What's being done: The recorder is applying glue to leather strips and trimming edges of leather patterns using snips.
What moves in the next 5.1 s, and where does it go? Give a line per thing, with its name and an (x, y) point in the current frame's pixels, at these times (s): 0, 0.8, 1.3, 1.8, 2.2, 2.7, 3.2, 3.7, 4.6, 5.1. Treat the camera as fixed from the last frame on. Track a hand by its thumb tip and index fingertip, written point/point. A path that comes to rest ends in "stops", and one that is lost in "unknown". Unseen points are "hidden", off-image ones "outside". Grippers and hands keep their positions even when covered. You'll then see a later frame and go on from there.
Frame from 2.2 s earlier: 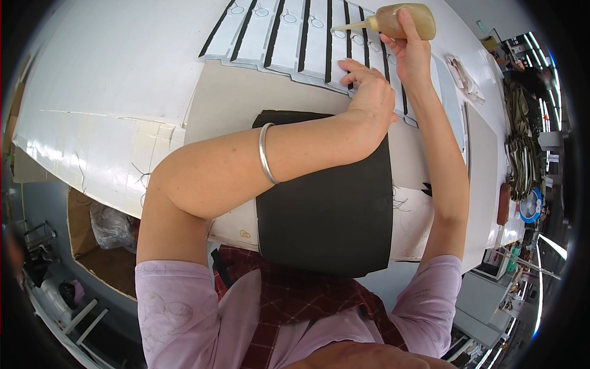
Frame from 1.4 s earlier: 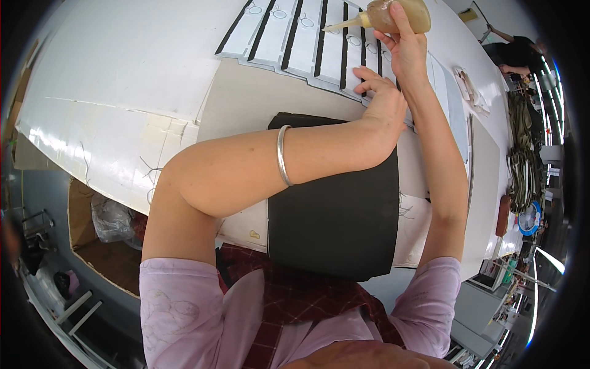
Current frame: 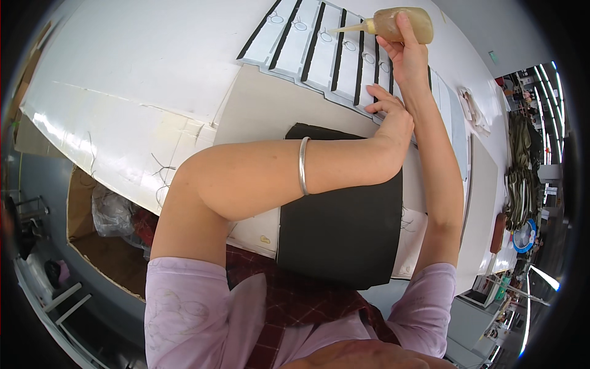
amber glue squeeze bottle: (399, 25) (389, 20) (418, 20) (415, 38) (408, 40) (412, 5) (376, 7) (375, 4) outside outside
left hand: (378, 130)/(385, 103) (371, 138)/(381, 108) (366, 140)/(384, 108) unknown
right hand: (404, 17)/(395, 19) (390, 14)/(382, 15) (427, 12)/(409, 11) (416, 27)/(408, 31) (412, 28)/(401, 31) outside (370, 1)/(372, 1) outside outside outside

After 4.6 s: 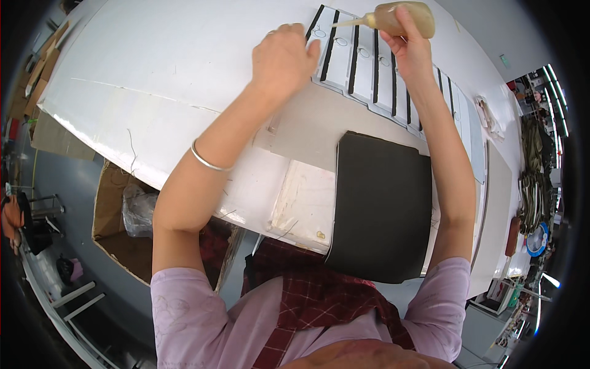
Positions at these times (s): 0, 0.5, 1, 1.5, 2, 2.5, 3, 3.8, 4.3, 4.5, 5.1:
amber glue squeeze bottle: (401, 19) (382, 17) (378, 17) (380, 16) (383, 20) (498, 156) (485, 207) (492, 211) stops
red-handled thread snips: hidden hidden hidden hidden hidden (460, 214) (460, 214) (459, 206) (449, 228) (434, 220) (431, 219)
left hand: (318, 41)/(303, 32) (308, 50)/(301, 55) (309, 51)/(304, 53) (309, 50)/(305, 51) (308, 50)/(303, 51) (296, 45)/(293, 48) (339, 65)/(341, 55) (424, 190)/(421, 183) (421, 199)/(413, 193) (423, 200)/(415, 195) (424, 202)/(416, 197)
right hand: (403, 11)/(397, 11) (376, 9)/(377, 10) (375, 8)/(374, 12) (380, 8)/(375, 12) (384, 13)/(375, 14) (498, 159)/(512, 137) (488, 204)/(487, 197) (459, 211)/(461, 204) (443, 228)/(447, 219) (427, 223)/(432, 222) (427, 221)/(430, 221)

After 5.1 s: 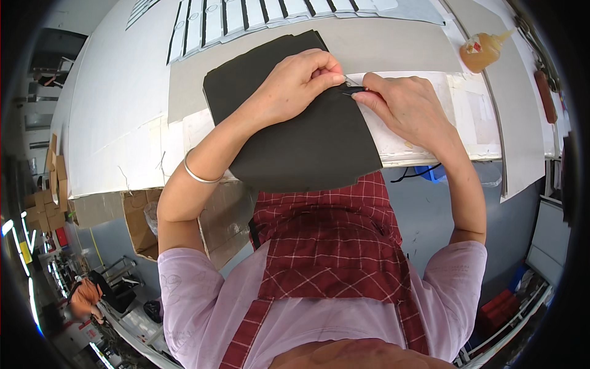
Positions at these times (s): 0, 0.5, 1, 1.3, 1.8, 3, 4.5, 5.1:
red-handled thread snips: (364, 90) (367, 90) (375, 90) (376, 171) (356, 174) (343, 167) (312, 168) (355, 94)
black leather panel with pale backing: (291, 117) (291, 117) (291, 117) (291, 117) (291, 117) (291, 117) (289, 113) (279, 105)
left hand: (339, 78)/(332, 79) (341, 79)/(332, 80) (336, 72)/(329, 74) (193, 130)/(192, 130) (245, 146)/(241, 155) (330, 99)/(307, 118) (339, 94)/(300, 108) (281, 76)/(280, 76)
right hand: (359, 96)/(377, 96) (361, 95)/(381, 97) (367, 103)/(382, 102) (364, 170)/(381, 127) (343, 179)/(367, 129) (344, 166)/(358, 138) (322, 153)/(327, 141) (331, 110)/(352, 105)

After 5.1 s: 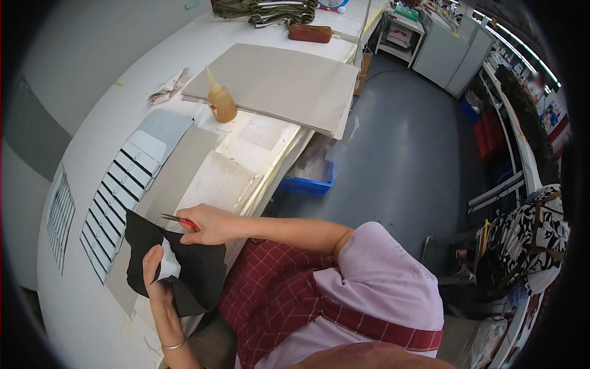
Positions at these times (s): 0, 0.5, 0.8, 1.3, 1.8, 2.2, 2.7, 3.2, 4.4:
red-handled thread snips: (183, 222) (196, 188) (214, 188) (202, 293) (194, 299) (190, 309) (186, 309) (194, 301) (183, 305)
black leather panel with pale backing: (168, 264) (111, 251) (183, 253) (178, 259) (177, 262) (181, 256) (177, 259) stops
left hand: (152, 249)/(154, 248) (96, 293)/(94, 279) (167, 297)/(171, 312) (161, 283)/(156, 279) (151, 291)/(142, 287) (157, 289)/(152, 291) (143, 297)/(137, 292) (158, 290)/(154, 288) (153, 291)/(150, 292)
right hand: (184, 243)/(192, 228) (184, 203)/(200, 198) (195, 203)/(212, 197) (200, 283)/(191, 281) (191, 283)/(187, 283) (192, 292)/(187, 288) (189, 293)/(184, 288) (190, 287)/(188, 285) (185, 295)/(181, 289)

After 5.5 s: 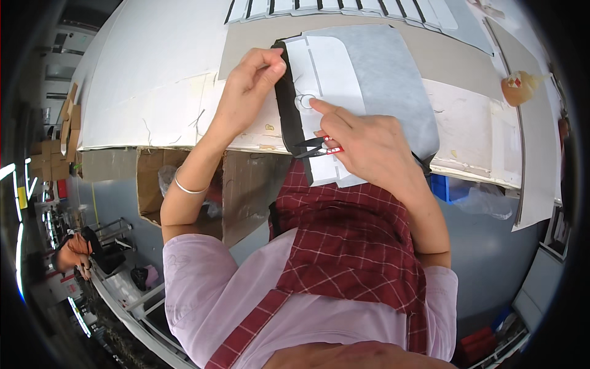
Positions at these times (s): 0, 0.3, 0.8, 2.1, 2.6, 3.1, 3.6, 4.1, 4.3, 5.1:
red-handled thread snips: (323, 146) (322, 148) (326, 146) (322, 77) (316, 79) (312, 80) (311, 77) (388, 46) (442, 57) (445, 114)
black leather panel with pale backing: (355, 103) (355, 105) (358, 103) (356, 104) (357, 104) (357, 103) (359, 104) (359, 104) (362, 97) (280, 32)
left hand: (292, 85)/(288, 74) (284, 93)/(278, 89) (288, 98)/(285, 90) (295, 86)/(289, 81) (294, 84)/(287, 80) (292, 84)/(286, 80) (270, 84)/(268, 79) (300, 165)/(301, 178) (327, 120)/(324, 140) (232, 57)/(238, 67)
right hand: (335, 136)/(338, 132) (328, 136)/(340, 133) (337, 139)/(341, 131) (318, 88)/(341, 85) (314, 86)/(340, 84) (311, 85)/(340, 82) (315, 85)/(342, 83) (376, 64)/(395, 62) (422, 71)/(438, 77) (420, 120)/(430, 106)

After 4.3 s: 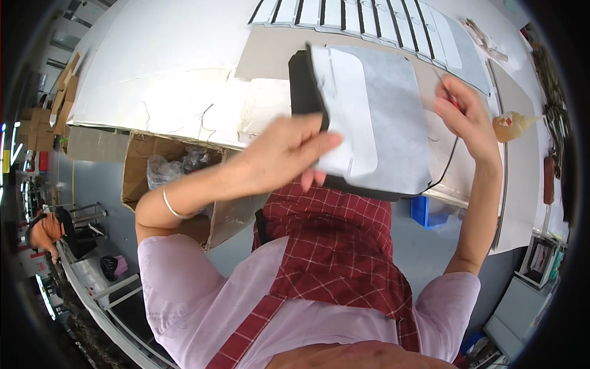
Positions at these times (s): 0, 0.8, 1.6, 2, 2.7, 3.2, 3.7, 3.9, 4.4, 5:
red-handled thread snips: (449, 94) (441, 144) (468, 180) (458, 159) (438, 149) (414, 209) (414, 187) (405, 181) (407, 194) (416, 191)
black leather panel with pale backing: (371, 118) (299, 42) stops
black leather panel with pale backing: (309, 100) (309, 100) (309, 100) (309, 100) (309, 100) (309, 100) (309, 100) (309, 100) (382, 128) (377, 125)
left hand: (341, 134)/(332, 152) (249, 56)/(252, 67) (322, 80)/(326, 64) (426, 138)/(425, 129) (436, 124)/(429, 126) (206, 89)/(199, 99) (402, 134)/(377, 145) (425, 153)/(401, 152) (416, 160)/(391, 147) (408, 146)/(391, 152)
right hand: (430, 104)/(442, 111) (419, 147)/(429, 136) (449, 176)/(458, 174) (452, 162)/(458, 161) (436, 150)/(445, 159) (403, 206)/(416, 202) (414, 189)/(419, 192) (404, 184)/(408, 183) (395, 188)/(407, 189) (399, 187)/(409, 190)

